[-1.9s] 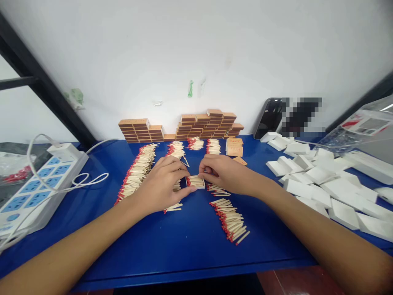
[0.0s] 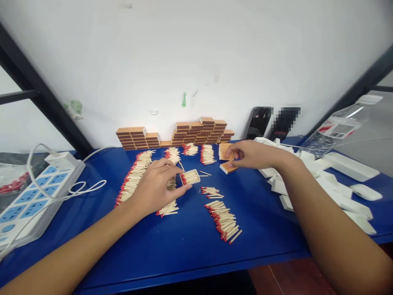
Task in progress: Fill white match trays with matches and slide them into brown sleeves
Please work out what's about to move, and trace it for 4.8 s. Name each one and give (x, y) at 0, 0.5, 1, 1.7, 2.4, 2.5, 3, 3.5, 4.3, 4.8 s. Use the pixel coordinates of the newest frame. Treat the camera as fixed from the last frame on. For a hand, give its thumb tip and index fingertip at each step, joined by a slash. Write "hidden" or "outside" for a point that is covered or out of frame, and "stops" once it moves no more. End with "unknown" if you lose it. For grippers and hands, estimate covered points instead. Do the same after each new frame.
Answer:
white tray full of matches: (190, 177) (190, 174) (187, 170) (186, 169) (188, 171) (188, 172) hidden hidden hidden hidden
brown matchbox sleeve: (225, 150) (226, 149) (219, 154) (201, 165) (196, 168) (195, 169) (188, 190) (180, 172) (152, 132) (149, 134)
left hand: (191, 185)/(185, 176) (189, 181)/(183, 172) (187, 178)/(181, 169) (187, 177)/(181, 167) (187, 182)/(183, 166) (188, 185)/(184, 168) (193, 221)/(192, 174) (182, 180)/(178, 168) (135, 144)/(135, 149) (130, 142)/(131, 147)
right hand: (229, 165)/(230, 161) (228, 159)/(233, 153) (220, 162)/(220, 153) (207, 172)/(202, 162) (204, 177)/(196, 163) (202, 179)/(194, 164) (201, 199)/(184, 182) (184, 179)/(182, 168) (155, 135)/(155, 129) (151, 136)/(152, 135)

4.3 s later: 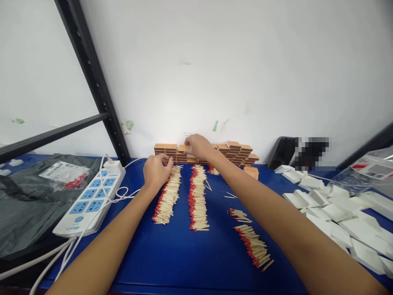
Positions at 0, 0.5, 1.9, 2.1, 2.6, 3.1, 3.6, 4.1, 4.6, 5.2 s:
closed brown matchbox: hidden hidden (226, 177) (203, 158) (182, 148) stops
white match tray: (293, 201) (293, 201) (293, 201) (293, 201) (293, 201) (293, 201) (293, 201) (293, 201) (289, 195) (225, 193)
left hand: (171, 158)/(170, 162) (167, 156)/(166, 160) (210, 187)/(208, 186) (216, 195)/(206, 201) (219, 199)/(207, 203) (216, 194)/(204, 200) (210, 187)/(206, 187) (211, 188)/(208, 187) (212, 189)/(210, 189) (221, 202)/(221, 186)
right hand: (186, 151)/(186, 146) (183, 152)/(183, 150) (229, 189)/(224, 175) (201, 165)/(199, 156) (181, 151)/(182, 147) (209, 149)/(211, 152) (255, 174)/(255, 169) (276, 176)/(281, 176) (285, 194)/(290, 193) (228, 201)/(232, 205)

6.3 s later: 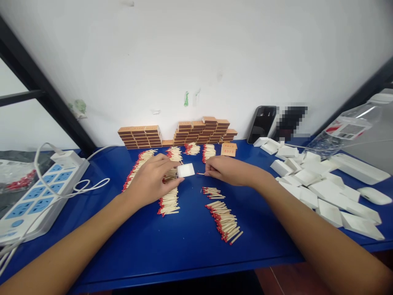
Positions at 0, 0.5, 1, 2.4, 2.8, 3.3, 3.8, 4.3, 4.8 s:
white match tray: (185, 170) (187, 173) (186, 176) (189, 178) stops
pair of red-tipped matches: (203, 174) (191, 173) (189, 176) hidden hidden hidden hidden hidden hidden
small bunch of red-tipped matches: hidden hidden hidden (211, 180) (211, 180) (211, 180) (212, 183) (213, 180) (202, 173)
left hand: (182, 178)/(181, 165) (186, 182)/(185, 168) (187, 183)/(187, 173) (186, 185)/(187, 174) (189, 186)/(189, 174) (186, 184)/(184, 171) (186, 186)/(185, 174) stops
right hand: (206, 173)/(211, 176) (192, 173)/(195, 177) (190, 179)/(193, 180) (217, 186)/(219, 188) (192, 181)/(193, 182) (213, 183)/(217, 179) (210, 185)/(217, 186) (214, 181)/(219, 183) (201, 175)/(206, 177)

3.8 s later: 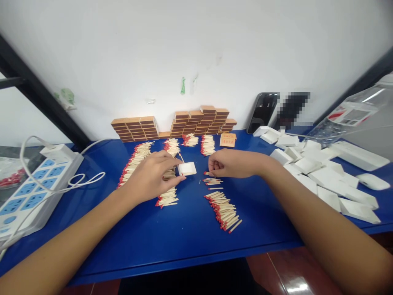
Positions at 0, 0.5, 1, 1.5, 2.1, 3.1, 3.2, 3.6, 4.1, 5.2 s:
small bunch of red-tipped matches: (210, 174) (211, 170) (200, 164) (189, 169) stops
small bunch of red-tipped matches: hidden hidden hidden hidden hidden (212, 175) (212, 174) (214, 172) (215, 169) (204, 164)
right hand: (208, 176)/(216, 177) (213, 172)/(218, 174) (199, 165)/(204, 168) (189, 169)/(192, 170) (197, 166)/(198, 168) (219, 178)/(223, 178) (220, 177)/(224, 179) (228, 177)/(233, 177) (225, 173)/(227, 173) (204, 168)/(208, 169)

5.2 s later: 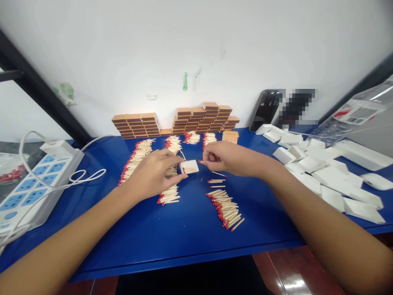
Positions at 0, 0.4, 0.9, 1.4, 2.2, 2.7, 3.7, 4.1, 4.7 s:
small bunch of red-tipped matches: (206, 162) (192, 168) (191, 167) hidden hidden hidden hidden hidden hidden
small bunch of red-tipped matches: (216, 181) (216, 181) (216, 181) (215, 181) (207, 170) (206, 171) (205, 169) (205, 171) (202, 176)
right hand: (206, 166)/(211, 167) (192, 169)/(195, 169) (222, 172)/(221, 171) (222, 181)/(222, 181) (214, 174)/(216, 175) (212, 174)/(214, 176) (205, 168)/(210, 172) (205, 171)/(208, 174) (204, 176)/(210, 180)

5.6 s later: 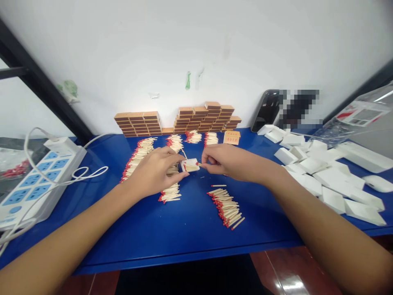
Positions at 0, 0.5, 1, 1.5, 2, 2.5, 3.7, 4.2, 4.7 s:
small bunch of red-tipped matches: (202, 165) (198, 163) (199, 160) (194, 164) (193, 164) hidden hidden hidden hidden
few red-tipped matches: (219, 186) (219, 186) (219, 186) (219, 186) (219, 186) (219, 186) (213, 187) (212, 183) (210, 181)
right hand: (204, 167)/(208, 169) (200, 165)/(206, 167) (200, 161)/(206, 163) (195, 165)/(198, 167) (198, 161)/(200, 164) (206, 161)/(206, 163) (214, 188)/(221, 187) (209, 178)/(217, 179) (212, 184)/(215, 182)

